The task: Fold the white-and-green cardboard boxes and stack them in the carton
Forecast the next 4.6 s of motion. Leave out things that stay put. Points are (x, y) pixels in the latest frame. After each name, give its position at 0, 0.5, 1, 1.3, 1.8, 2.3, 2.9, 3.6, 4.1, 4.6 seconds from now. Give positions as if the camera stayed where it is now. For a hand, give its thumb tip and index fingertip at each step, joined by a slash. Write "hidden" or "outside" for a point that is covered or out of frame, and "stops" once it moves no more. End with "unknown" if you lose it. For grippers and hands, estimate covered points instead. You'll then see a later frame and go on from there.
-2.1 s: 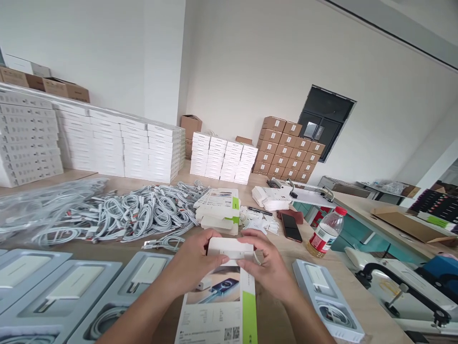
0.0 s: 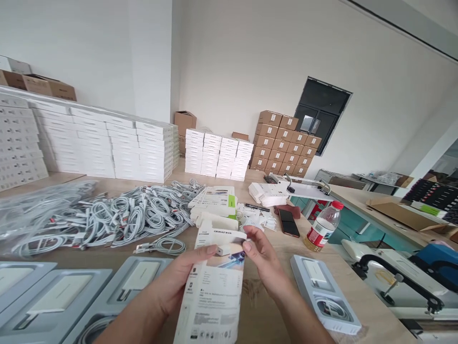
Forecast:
white-and-green cardboard box: (215, 285) (221, 270) (217, 280) (213, 300) (208, 308) (215, 306) (213, 305) (212, 305) (205, 291) hidden
left hand: (220, 246)/(231, 256) (218, 235)/(203, 216) (210, 235)/(210, 223) (218, 246)/(223, 236) (219, 253)/(225, 242) (222, 256)/(225, 242) (220, 255)/(227, 236) (219, 255)/(226, 240) (209, 236)/(211, 228) unknown
right hand: (246, 244)/(241, 241) (241, 242)/(228, 246) (247, 245)/(238, 233) (248, 238)/(244, 231) (247, 247)/(248, 252) (241, 254)/(242, 257) (239, 255)/(240, 261) (237, 256)/(241, 263) (244, 246)/(231, 242) (237, 248)/(232, 241)

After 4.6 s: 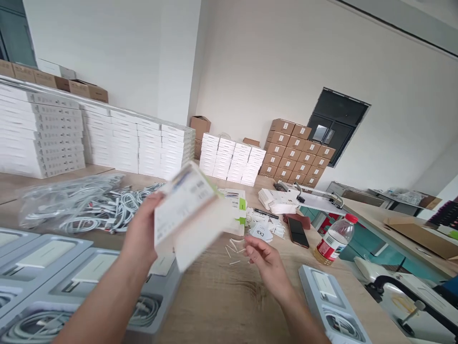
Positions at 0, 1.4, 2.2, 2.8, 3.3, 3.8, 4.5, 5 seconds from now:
white-and-green cardboard box: hidden (217, 222) (244, 231) (244, 231) (244, 228) (248, 229) (248, 232) (251, 234)
plastic tray with charger and cable: (331, 306) (331, 306) (332, 309) (328, 315) (313, 260) (281, 227) hidden hidden
right hand: (249, 246)/(244, 239) (276, 242)/(273, 239) (345, 316)/(325, 271) (338, 328)/(321, 273) (325, 270)/(316, 240) (283, 232)/(292, 216) (275, 231)/(279, 218) (278, 230)/(274, 222)

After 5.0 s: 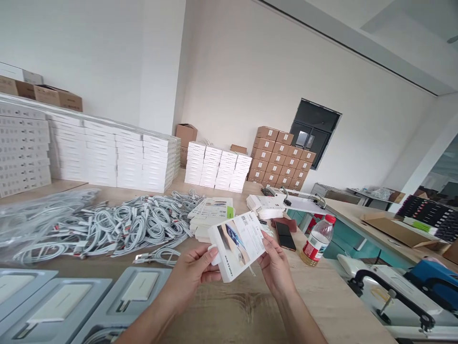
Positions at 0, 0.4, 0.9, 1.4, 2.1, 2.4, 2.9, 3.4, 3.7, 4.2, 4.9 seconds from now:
white-and-green cardboard box: (238, 245) (240, 269) (234, 283) (221, 295) (220, 305) (216, 299) (212, 298) (218, 303) (219, 305) (211, 299) (208, 298)
left hand: (221, 248)/(226, 248) (207, 235)/(215, 231) (223, 260)/(217, 233) (214, 263)/(219, 240) (215, 284)/(226, 263) (215, 266)/(223, 248) (215, 255)/(222, 243) (220, 269)/(226, 245) (220, 269)/(226, 245) (216, 253)/(220, 242) (213, 247)/(216, 238)
right hand: (264, 239)/(261, 230) (265, 241)/(263, 229) (255, 242)/(252, 240) (252, 249)/(251, 238) (242, 292)/(241, 283) (246, 265)/(239, 257) (244, 261)/(243, 260) (239, 266)/(238, 266) (235, 268)/(237, 268) (243, 259)/(241, 265) (244, 258)/(238, 256)

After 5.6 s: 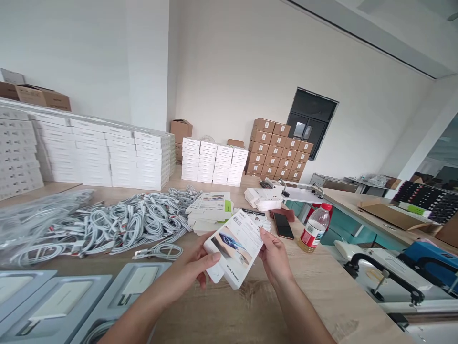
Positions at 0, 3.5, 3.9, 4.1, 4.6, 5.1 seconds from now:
white-and-green cardboard box: (211, 204) (211, 204) (211, 204) (211, 204) (219, 225) (228, 278)
right hand: (261, 229)/(254, 228) (218, 273)/(213, 277) (224, 245)/(217, 230) (225, 228)/(219, 211) (245, 241)/(232, 235) (251, 244)/(245, 230)

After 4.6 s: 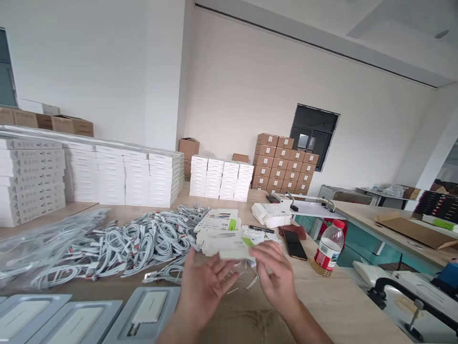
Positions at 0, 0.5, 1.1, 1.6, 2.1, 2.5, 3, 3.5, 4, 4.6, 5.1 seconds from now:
white-and-green cardboard box: (229, 246) (246, 302) outside outside outside outside outside outside (258, 339) stops
small white hang tab: hidden hidden hidden hidden hidden hidden hidden (278, 279) (246, 286) (236, 278) (234, 280)
left hand: (207, 244)/(227, 248) (238, 294)/(241, 269) (239, 311)/(240, 306) (237, 319)/(238, 311) (238, 321)/(238, 311) (239, 327)/(250, 297) (242, 323)/(247, 322) (250, 304)/(243, 324) (243, 294)/(242, 316) (241, 287)/(227, 306) (240, 293)/(226, 306)
right hand: (256, 262)/(242, 256) (262, 265)/(255, 249) (252, 315)/(247, 303) (252, 326)/(250, 330) (254, 275)/(251, 272) (282, 258)/(276, 253) (282, 268)/(281, 269) (274, 274)/(279, 276) (250, 277)/(248, 272) (241, 289)/(235, 288) (247, 290)/(249, 312)

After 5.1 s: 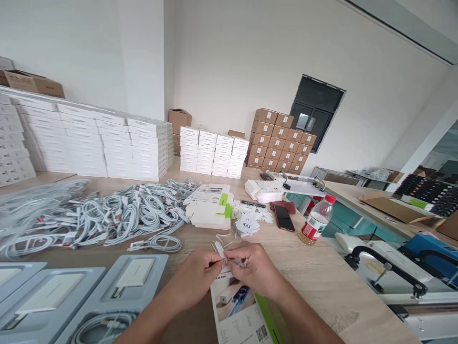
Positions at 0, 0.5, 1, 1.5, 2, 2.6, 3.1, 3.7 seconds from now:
white-and-green cardboard box: (239, 306) (239, 306) (239, 306) (239, 306) (239, 306) (223, 292) (216, 292) (205, 299)
small white hang tab: (220, 250) (219, 250) (220, 251) (224, 252) (224, 239) (243, 235) hidden hidden
left hand: (225, 261)/(210, 273) (224, 262)/(209, 271) (224, 263)/(209, 272) (224, 264)/(210, 273) (224, 248)/(219, 264) (219, 255)/(221, 237) (217, 251)/(225, 250) (220, 257)/(232, 242)
right hand: (232, 259)/(233, 277) (230, 260)/(234, 279) (231, 260)/(233, 278) (256, 243)/(246, 241) (246, 234)/(242, 235) (245, 235)/(244, 237) (242, 247)/(230, 244) (239, 251)/(225, 248)

